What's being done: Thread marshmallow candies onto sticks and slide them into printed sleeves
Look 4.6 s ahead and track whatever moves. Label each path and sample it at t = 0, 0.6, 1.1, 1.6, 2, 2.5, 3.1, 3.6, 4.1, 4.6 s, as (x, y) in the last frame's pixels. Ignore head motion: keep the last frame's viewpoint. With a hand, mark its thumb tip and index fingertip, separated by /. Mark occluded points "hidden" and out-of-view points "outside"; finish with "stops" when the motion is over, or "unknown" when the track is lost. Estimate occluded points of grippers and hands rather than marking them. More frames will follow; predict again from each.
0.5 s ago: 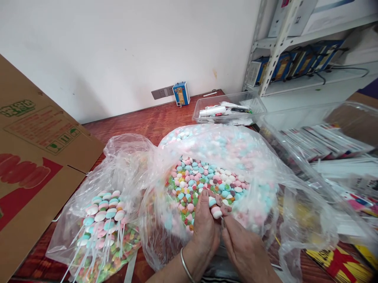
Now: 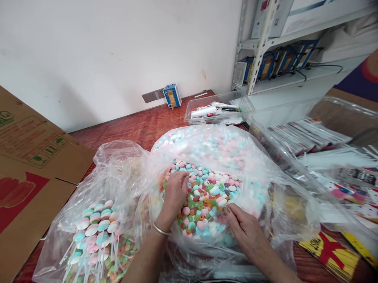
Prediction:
white stick with marshmallow candies: (219, 198) (217, 201) (217, 201) (217, 201) (230, 187) (227, 186) (220, 207) (220, 208) (218, 206) (211, 203)
white marshmallow candy: hidden hidden hidden hidden (205, 182) (214, 194) (203, 186) (206, 189) (207, 189) (202, 188)
left hand: (188, 177)/(191, 176) (188, 173)/(191, 171) (188, 172)/(189, 171) (190, 176)/(192, 172) (205, 182)/(203, 178) (219, 196)/(214, 192) (206, 188)/(202, 184) (207, 191)/(206, 186) (207, 192)/(206, 188) (203, 177)/(203, 180)
right hand: (226, 211)/(228, 223) (226, 215)/(228, 227) (227, 216)/(229, 228) (227, 215)/(228, 228) (229, 201)/(226, 205) (230, 202)/(226, 207) (233, 222)/(228, 233) (230, 223)/(229, 238) (225, 221)/(227, 237) (220, 221)/(214, 228)

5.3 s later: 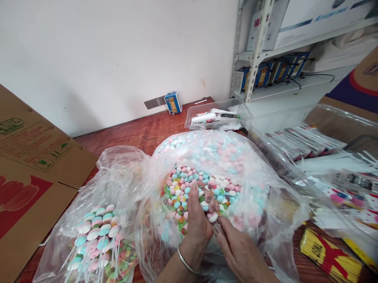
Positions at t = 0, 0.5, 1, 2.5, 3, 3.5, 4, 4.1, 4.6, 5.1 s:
white stick with marshmallow candies: (209, 211) (213, 218) (180, 217) hidden hidden hidden hidden hidden hidden hidden
white stick with marshmallow candies: hidden hidden hidden (225, 239) (231, 210) (229, 200) stops
left hand: (196, 184)/(203, 187) (204, 192)/(207, 199) (165, 205)/(165, 194) (227, 241)/(231, 241) (196, 208)/(202, 203) (207, 188)/(207, 190) (202, 180)/(202, 179) (204, 180)/(204, 180) (203, 182)/(208, 179) (212, 187)/(210, 182)
right hand: (218, 229)/(210, 224) (223, 239)/(213, 226) (202, 244)/(194, 230) (237, 248)/(230, 247) (242, 226)/(231, 215) (237, 207)/(233, 213) (236, 207)/(235, 216) (236, 207)/(236, 217) (236, 207)/(236, 217) (236, 207)/(228, 207)

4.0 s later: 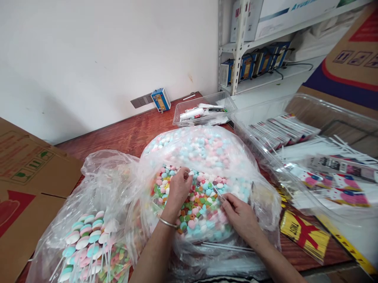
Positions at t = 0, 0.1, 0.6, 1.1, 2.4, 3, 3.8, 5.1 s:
white stick with marshmallow candies: (216, 191) (217, 191) (217, 191) (215, 191) (205, 197) (207, 198) (209, 198) (196, 207)
pale blue marshmallow candy: hidden hidden hidden (197, 180) (196, 184) (198, 187) (209, 196) (194, 205)
left hand: (190, 176)/(191, 175) (193, 176)/(193, 176) (193, 178)/(196, 175) (199, 183)/(198, 178) (197, 186)/(194, 181) (201, 189)/(198, 183) (209, 206)/(210, 195) (186, 196)/(184, 198)
right hand: (222, 199)/(222, 208) (222, 199)/(223, 208) (222, 199)/(222, 208) (221, 199)/(214, 200) (214, 209)/(205, 209) (213, 206)/(210, 215) (212, 201)/(213, 209) (207, 217)/(200, 218)

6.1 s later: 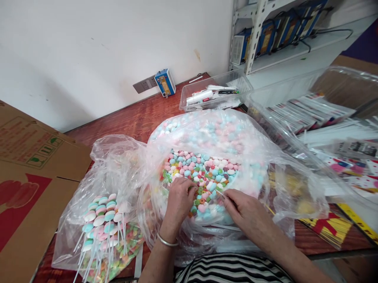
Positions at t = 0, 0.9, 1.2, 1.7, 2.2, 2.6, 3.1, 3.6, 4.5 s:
left hand: (194, 188)/(197, 188) (198, 186)/(202, 189) (201, 188)/(205, 190) (197, 184)/(197, 181) (201, 180)/(199, 174) (206, 181)/(213, 178) (195, 176)/(199, 170) (186, 174)/(190, 171) (185, 163)/(184, 158)
right hand: (224, 196)/(226, 207) (225, 199)/(228, 208) (226, 199)/(228, 208) (225, 201)/(224, 208) (224, 202)/(214, 197) (225, 200)/(218, 196) (225, 193)/(222, 198) (229, 192)/(226, 199) (229, 194)/(228, 202)

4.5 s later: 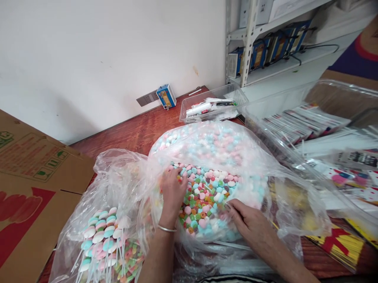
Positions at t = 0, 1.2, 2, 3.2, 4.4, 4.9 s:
white stick with marshmallow candies: (220, 199) (219, 204) (218, 202) (213, 202) (215, 204) (213, 208)
pale blue marshmallow candy: (219, 197) (221, 206) (219, 203) (216, 204) (217, 206) (216, 211)
pink marshmallow candy: hidden (204, 184) (209, 188) (206, 196) (208, 196) (207, 202)
left hand: (186, 174)/(185, 170) (205, 185)/(203, 183) (211, 189)/(210, 186) (197, 189)/(203, 183) (189, 198)/(192, 197) (195, 198)/(196, 197)
right hand: (230, 208)/(229, 216) (232, 222)/(229, 233) (223, 217)/(224, 227) (223, 210)/(225, 223) (227, 215)/(227, 221) (226, 221)/(226, 224)

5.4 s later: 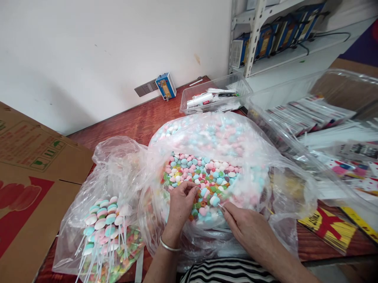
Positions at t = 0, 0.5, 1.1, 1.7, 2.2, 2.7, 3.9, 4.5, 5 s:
white stick with marshmallow candies: (211, 198) (221, 188) (215, 195) (212, 196) (208, 192) (214, 188) (205, 196) (214, 197) (219, 183)
pale blue marshmallow candy: (214, 200) (224, 190) (218, 197) (216, 199) (211, 195) (217, 190) (209, 199) (216, 201) (222, 186)
pink marshmallow candy: (205, 193) (214, 181) (208, 188) (206, 189) (200, 186) (206, 180) (198, 192) (210, 191) (214, 178)
left hand: (199, 187)/(198, 189) (188, 185)/(191, 183) (192, 184)/(193, 185) (197, 182)/(196, 184) (195, 181)/(192, 178) (185, 186)/(191, 188) (192, 178)/(200, 179) (198, 178)/(212, 188) (188, 163)/(191, 163)
right hand: (225, 209)/(225, 215) (233, 200)/(231, 210) (229, 205)/(224, 212) (226, 207)/(220, 213) (226, 208)/(220, 214) (232, 203)/(229, 213) (221, 213)/(217, 214) (228, 213)/(219, 199) (224, 195)/(225, 203)

